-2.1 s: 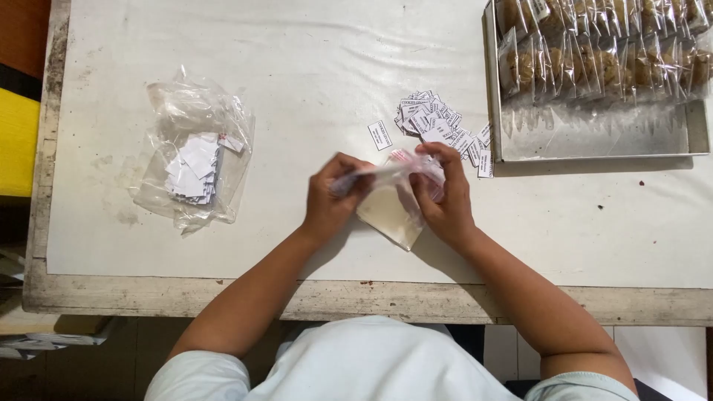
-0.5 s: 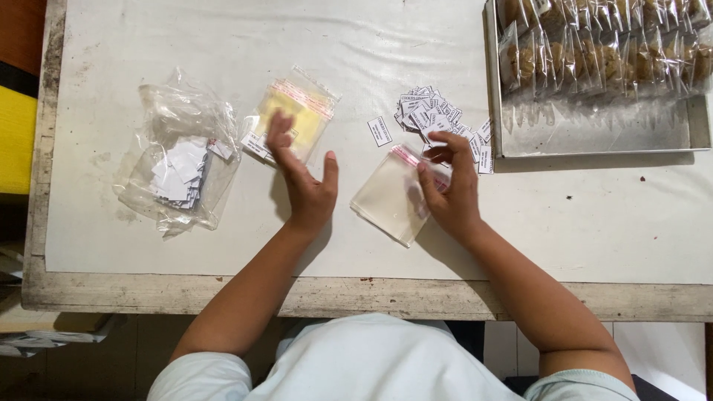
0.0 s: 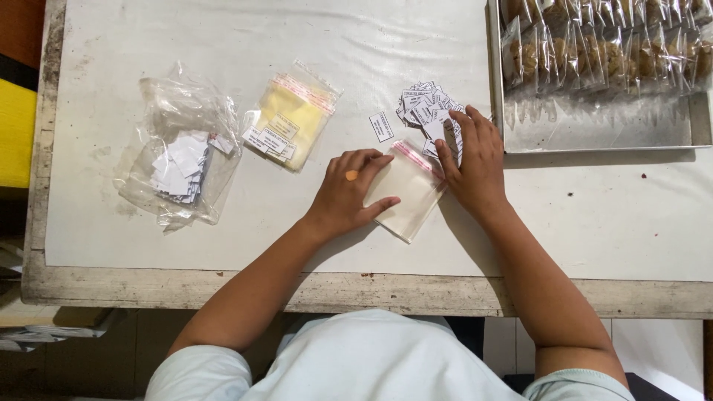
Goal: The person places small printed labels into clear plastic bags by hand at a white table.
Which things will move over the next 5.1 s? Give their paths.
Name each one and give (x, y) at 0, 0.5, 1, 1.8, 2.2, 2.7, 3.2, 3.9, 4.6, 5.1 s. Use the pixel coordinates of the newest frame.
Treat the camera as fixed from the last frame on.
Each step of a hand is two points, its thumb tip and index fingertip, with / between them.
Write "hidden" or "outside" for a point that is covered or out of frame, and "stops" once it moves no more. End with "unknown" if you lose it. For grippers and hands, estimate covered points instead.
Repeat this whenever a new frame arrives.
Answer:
clear plastic bag with pink strip: (405, 192) (405, 192) (405, 192) (397, 185) (395, 182) (391, 179) (384, 174) (320, 147) (346, 156) (351, 155)
left hand: (395, 201)/(391, 157) (389, 194)/(382, 158) (376, 178)/(374, 167) (370, 165)/(362, 146) (372, 159)/(372, 158) (351, 147)/(369, 147) (352, 150)/(356, 133) (296, 136)/(278, 117) (327, 137)/(311, 109) (330, 140)/(322, 138)
right hand: (437, 140)/(451, 113) (442, 145)/(449, 119) (446, 144)/(450, 120) (420, 168)/(434, 134) (423, 163)/(423, 133) (426, 159)/(426, 134) (414, 169)/(423, 135) (414, 171)/(410, 142) (452, 139)/(446, 124) (457, 136)/(450, 124)

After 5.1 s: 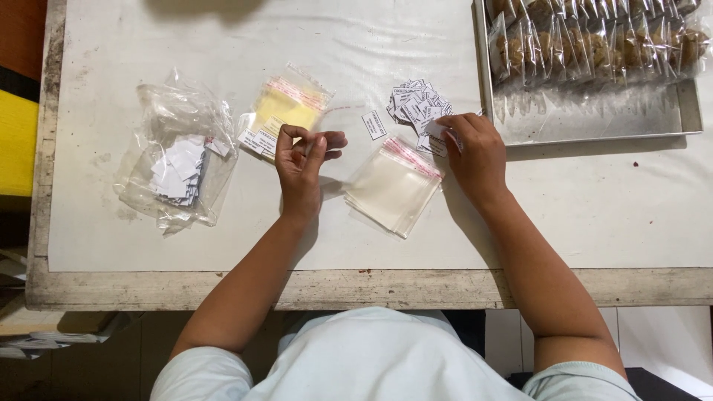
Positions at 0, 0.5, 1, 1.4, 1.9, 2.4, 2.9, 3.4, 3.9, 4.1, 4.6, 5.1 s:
clear plastic bag with pink strip: (338, 145) (339, 148) (352, 163) (358, 167) (378, 180) (379, 178) (391, 188) (392, 190) (395, 187) (394, 187) (389, 191) (387, 194)
small printed paper label: (437, 129) (445, 118) (447, 117) (455, 110) (440, 132) (448, 133) (415, 166) (391, 176) (385, 179) stops
left hand: (322, 137)/(315, 136) (336, 142)/(330, 121) (349, 154)/(347, 141) (351, 153)/(341, 140) (361, 163)/(342, 140) (363, 165)/(342, 135) (381, 179)/(372, 150) (380, 185)/(378, 159) (379, 189)/(380, 162) (380, 188)/(378, 160) (376, 185)/(372, 160) (378, 194)/(377, 171)
right hand: (448, 131)/(440, 119) (455, 123)/(448, 107) (456, 118)/(459, 105) (459, 118)/(476, 103) (441, 138)/(467, 113) (449, 137)/(462, 111) (412, 169)/(419, 173) (403, 176)/(399, 180) (399, 179)/(395, 180) (399, 183)/(390, 183) (403, 186)/(398, 182) (402, 188)/(397, 184)

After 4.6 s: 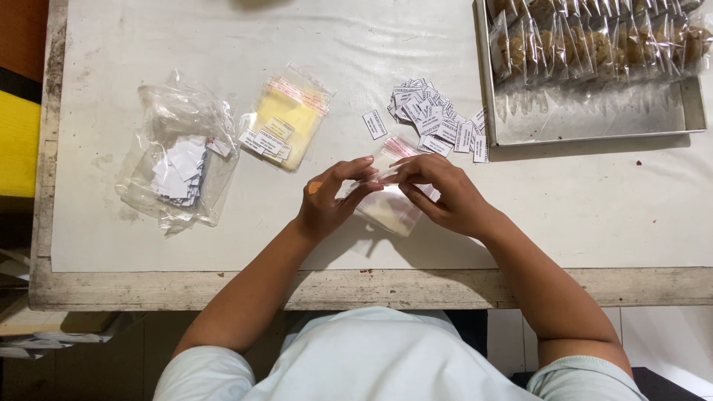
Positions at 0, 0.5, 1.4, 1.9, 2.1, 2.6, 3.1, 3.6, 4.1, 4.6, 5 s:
clear plastic bag with pink strip: (390, 192) (388, 195) (391, 198) (391, 200) (393, 192) (399, 183) (401, 182) (400, 180) stops
small printed paper label: (384, 178) (383, 183) (385, 196) (382, 205) (388, 174) (391, 168) (392, 165) (377, 167) (372, 160) (368, 166) (368, 166)
left hand: (377, 186)/(372, 160) (379, 194)/(377, 172) (384, 193)/(377, 172) (383, 188)/(369, 153) (367, 170)/(346, 131) (372, 173)/(377, 154) (387, 191)/(383, 150) (382, 183)/(380, 149) (377, 180)/(369, 138) (379, 185)/(370, 138) (382, 188)/(371, 135)
right hand: (404, 187)/(399, 183) (403, 188)/(397, 185) (404, 194)/(391, 193) (391, 204)/(387, 192) (398, 181)/(400, 170) (399, 175)/(404, 160) (399, 171)/(407, 158) (392, 179)/(391, 167) (408, 162)/(409, 148) (392, 183)/(382, 167) (396, 182)/(385, 175)

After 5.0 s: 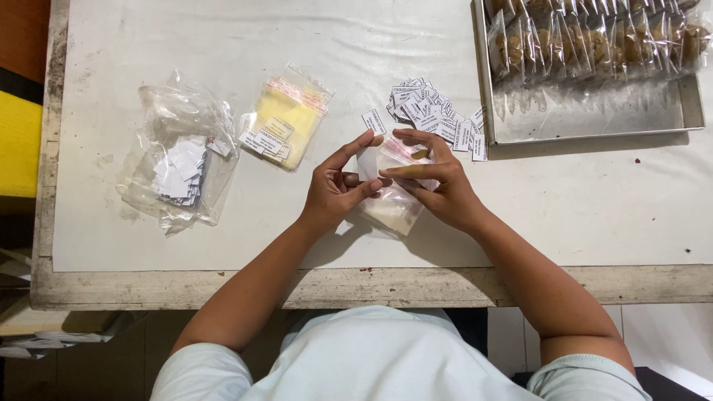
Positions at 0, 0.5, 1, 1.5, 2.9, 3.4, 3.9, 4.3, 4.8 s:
clear plastic bag with pink strip: (396, 176) (392, 176) (391, 174) (377, 159) (289, 117) stops
small printed paper label: (368, 164) (364, 166) (363, 168) (343, 155) (278, 134) stops
clear plastic bag with pink strip: hidden hidden hidden hidden (396, 186) (396, 186) (396, 186) (397, 185) (377, 168)
left hand: (382, 185)/(371, 132) (384, 189)/(374, 131) (365, 167)/(358, 122) (349, 154)/(352, 129) (267, 111)/(269, 100) (392, 193)/(384, 147) (374, 177)/(370, 148) (366, 172)/(360, 167) (358, 156)/(351, 141)
right hand: (396, 180)/(385, 173) (397, 181)/(376, 177) (404, 179)/(389, 176) (431, 145)/(426, 138) (440, 130)/(437, 113) (433, 132)/(430, 112) (440, 128)/(438, 116) (440, 123)/(445, 105) (462, 108)/(464, 103)

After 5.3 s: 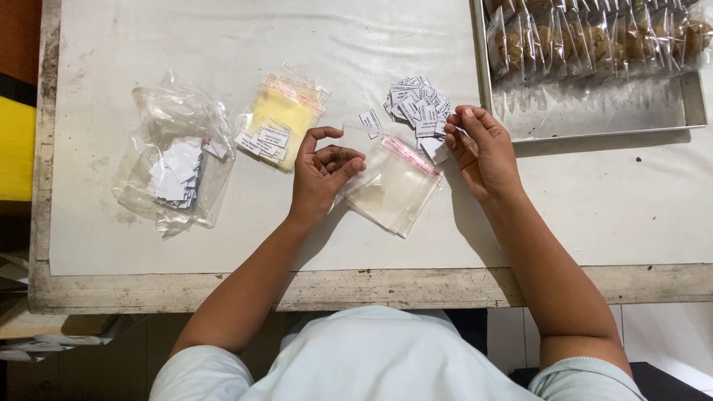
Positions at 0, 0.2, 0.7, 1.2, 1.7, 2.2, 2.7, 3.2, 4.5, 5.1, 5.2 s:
clear plastic bag with pink strip: (370, 167) (365, 165) (364, 164) (382, 177) (389, 186) stops
small printed paper label: (459, 130) (448, 130) (431, 141) (431, 140) (400, 162) (392, 175) (393, 178) (398, 171) (379, 170) (373, 169) (372, 169)
left hand: (361, 162)/(340, 136) (357, 157)/(332, 130) (355, 156)/(329, 129) (366, 167)/(347, 141) (373, 179)/(364, 152) (375, 184)/(374, 158) (380, 191)/(379, 164) (379, 178)/(350, 132) (375, 169)/(370, 165) (373, 167)/(371, 157) (373, 168)/(370, 157)
right hand: (465, 112)/(459, 111) (446, 123)/(452, 110) (435, 154)/(437, 133) (435, 141)/(438, 135) (409, 162)/(413, 156) (403, 172)/(401, 172) (401, 178)/(401, 175) (405, 174)/(407, 167) (400, 174)/(393, 167) (398, 180)/(389, 170) (393, 186)/(388, 173)

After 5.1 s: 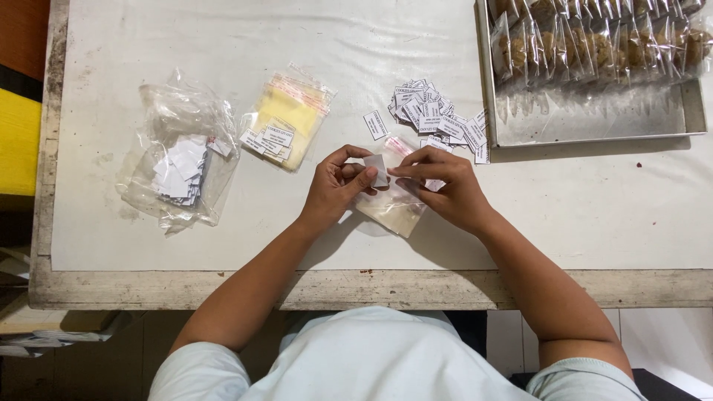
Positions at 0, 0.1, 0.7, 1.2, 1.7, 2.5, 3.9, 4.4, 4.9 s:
left hand: (377, 169)/(375, 158) (377, 170)/(374, 158) (378, 172)/(377, 159) (376, 175)/(354, 126) (378, 178)/(377, 149) (376, 184)/(375, 145) (380, 181)/(380, 139) (377, 174)/(379, 152) (374, 174)/(378, 150)
right hand: (402, 182)/(393, 171) (397, 188)/(392, 175) (401, 182)/(389, 175) (407, 170)/(394, 161) (406, 176)/(392, 166) (411, 176)/(392, 167) stops

